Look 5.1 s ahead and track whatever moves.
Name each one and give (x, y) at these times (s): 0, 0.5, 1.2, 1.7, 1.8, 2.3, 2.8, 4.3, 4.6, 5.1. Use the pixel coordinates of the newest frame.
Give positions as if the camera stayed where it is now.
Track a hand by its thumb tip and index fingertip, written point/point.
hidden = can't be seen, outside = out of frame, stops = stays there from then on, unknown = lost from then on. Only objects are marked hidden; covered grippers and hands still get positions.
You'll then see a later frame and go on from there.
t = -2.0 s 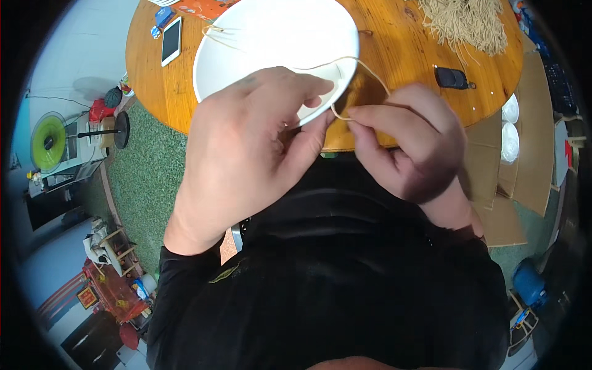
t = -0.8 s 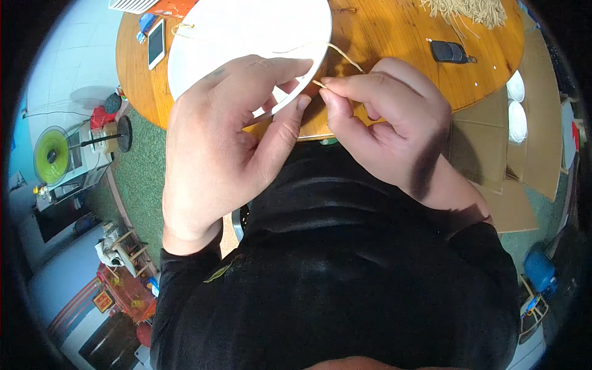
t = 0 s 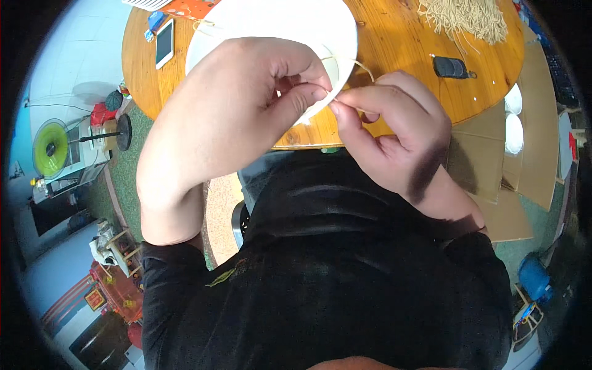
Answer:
orange paper bucket with white interior: (273, 30) (271, 20) (276, 17) (281, 16) (282, 17) (287, 18) (287, 21) (259, 16) (273, 11) (284, 30)
piece of tan twine: (356, 63) (348, 70) (334, 68) (331, 66) (332, 69) (338, 84) (350, 70) (327, 72) (329, 67) (319, 74)
left hand: (307, 93)/(314, 86) (311, 91)/(312, 86) (316, 81)/(317, 75) (307, 77)/(308, 69) (307, 75)/(307, 71) (322, 89)/(325, 75) (324, 98)/(336, 73) (312, 76)/(308, 72) (300, 60)/(295, 58) (272, 38)/(264, 36)
right hand: (339, 109)/(348, 101) (342, 115)/(344, 103) (351, 88)/(361, 43) (348, 87)/(350, 54) (351, 85)/(347, 61) (336, 98)/(335, 87) (349, 86)/(331, 79) (340, 87)/(342, 74) (344, 85)/(352, 80) (350, 102)/(350, 102)

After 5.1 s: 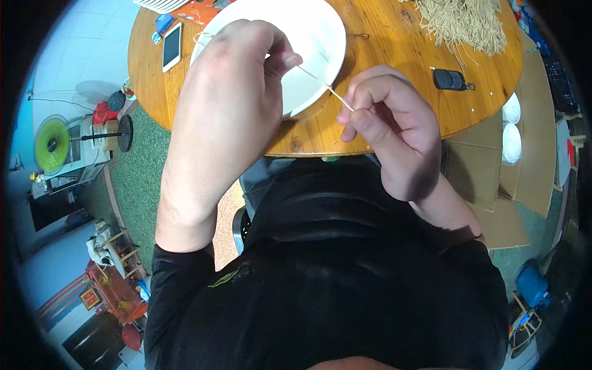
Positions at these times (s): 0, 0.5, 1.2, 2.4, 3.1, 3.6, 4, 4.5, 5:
orange paper bucket with white interior: (294, 42) (300, 44) (288, 36) (301, 31) (348, 47) (272, 33) (288, 30) (279, 37) (276, 39)
piece of tan twine: (326, 86) (318, 84) (324, 88) (332, 88) (347, 71) (359, 59) (380, 65) (371, 81) (367, 88)
left hand: (282, 50)/(274, 46) (294, 70)/(281, 70) (303, 81)/(291, 75) (313, 91)/(312, 74) (317, 92)/(336, 50) (314, 105)/(320, 84) (345, 101)/(344, 84) (345, 100)/(345, 92) (345, 99)/(349, 94)
right hand: (355, 113)/(354, 113) (350, 98)/(349, 90) (348, 85)/(343, 70) (344, 100)/(341, 83) (349, 98)/(337, 91) (352, 86)/(343, 82) (371, 89)/(359, 77) (379, 103)/(369, 90) (386, 94)/(380, 83)

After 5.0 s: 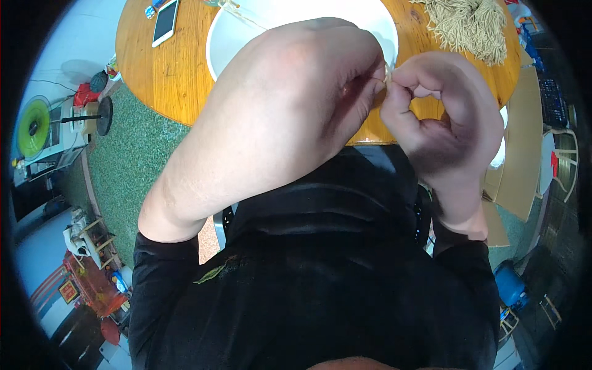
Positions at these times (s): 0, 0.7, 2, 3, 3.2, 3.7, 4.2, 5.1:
orange paper bucket with white interior: (301, 13) (310, 17) (301, 28) hidden hidden hidden hidden hidden
piece of tan twine: (388, 78) (399, 79) (266, 40) outside hidden hidden hidden hidden
left hand: (365, 84)/(371, 80) (370, 83)/(380, 74) (337, 140)/(381, 71) (313, 58)/(279, 12) (311, 66)/(291, 29) (313, 63)/(291, 33) (309, 62)/(287, 33) (306, 56)/(289, 30)
right hand: (402, 87)/(403, 75) (388, 88)/(403, 81) (361, 142)/(392, 109) unknown

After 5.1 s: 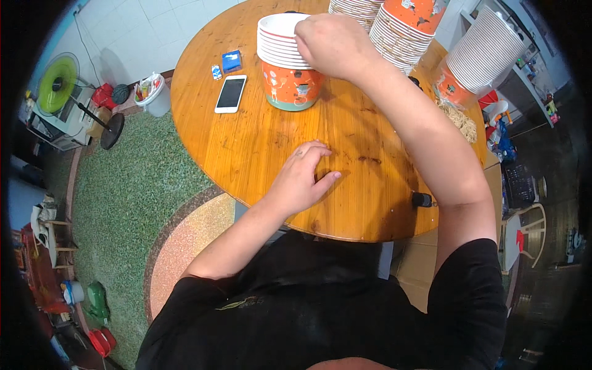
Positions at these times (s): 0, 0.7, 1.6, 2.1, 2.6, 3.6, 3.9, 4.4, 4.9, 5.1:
orange paper bucket with white interior: (285, 28) (324, 17) (339, 141) (331, 134) (329, 139) (329, 139) (329, 139) (329, 139) (329, 139) (328, 127)
piece of tan twine: hidden hidden hidden hidden (412, 166) (362, 196) (367, 194) (390, 207) (376, 199) (376, 205)
left hand: (333, 174)/(326, 153) (321, 163)/(300, 122) (341, 192)/(345, 172) (335, 183)/(339, 172) (344, 214)/(351, 204) (333, 215)/(335, 217) (328, 214)/(326, 218) (342, 223)/(335, 226) (371, 222)/(374, 198) (370, 184)/(379, 155)
right hand: (302, 41)/(309, 42) outside (376, 183)/(381, 172) (432, 154)/(430, 150) (420, 164)/(422, 160) (381, 189)/(382, 186) (383, 189)/(386, 181) (339, 229)/(342, 215) (379, 206)/(380, 204) (385, 190)/(384, 188)

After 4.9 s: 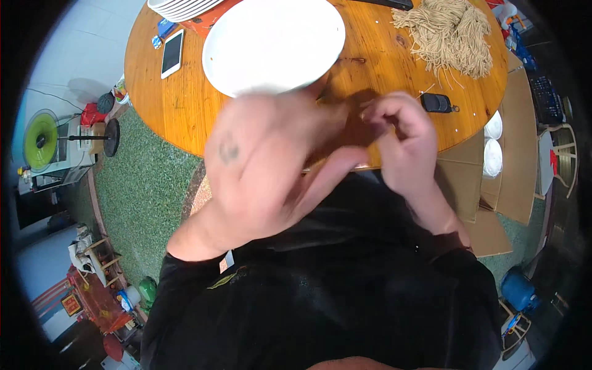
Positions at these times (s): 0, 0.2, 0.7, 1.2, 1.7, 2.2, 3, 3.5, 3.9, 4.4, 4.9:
orange paper bucket with white interior: (274, 48) (266, 37) (261, 61) (266, 68) (265, 68) (279, 44) (283, 26) (289, 29) (294, 37) (296, 41) (310, 67)
piece of tan twine: (364, 111) (366, 119) (414, 131) (415, 137) (417, 137) (416, 136) (331, 92) (339, 103) (351, 122) (354, 102) (353, 114)
left hand: (347, 148)/(330, 110) (340, 90)/(334, 44) (277, 126)/(289, 92) (282, 132)/(296, 99) (301, 127)/(299, 102) (282, 89)/(295, 70) (311, 79)/(311, 78) (329, 94)/(329, 87) (330, 95)/(330, 86) (329, 111)/(332, 98) (338, 119)/(338, 78)
right hand: (371, 120)/(370, 116) (372, 96)/(371, 93) (332, 107)/(329, 106) (330, 102)/(325, 101) (329, 100)/(325, 102) (325, 101)/(323, 103) (331, 105)/(329, 104) (340, 114)/(341, 103) (350, 132)/(363, 116) (363, 105)/(367, 89) (354, 100)/(350, 77)

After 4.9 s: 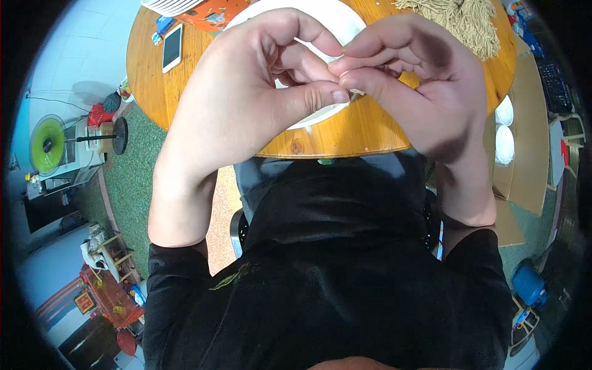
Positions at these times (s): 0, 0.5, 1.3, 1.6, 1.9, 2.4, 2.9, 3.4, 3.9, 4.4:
orange paper bucket with white interior: (310, 48) (316, 47) (337, 65) (292, 91) (295, 96) (296, 31) (300, 29) (327, 34) (329, 37) (324, 45)
piece of tan twine: (354, 92) (360, 89) (358, 94) (355, 92) (353, 92) (355, 95) (355, 94) (346, 85) (342, 94) (349, 101)
left hand: (339, 98)/(336, 55) (328, 85)/(331, 48) (331, 89)/(333, 57) (333, 103)/(338, 71) (334, 107)/(345, 85) (335, 98)/(341, 91) (341, 93)/(340, 89) (332, 88)/(333, 77) (326, 73)/(329, 70) (318, 60)/(313, 61)
right hand: (355, 77)/(348, 52) (380, 89)/(392, 73) (361, 96)/(362, 88) (363, 97)/(359, 90) (372, 87)/(352, 84) (372, 89)/(349, 86) (359, 106)/(347, 93) (341, 113)/(356, 81) (341, 111)/(353, 107) (362, 120)/(371, 116)

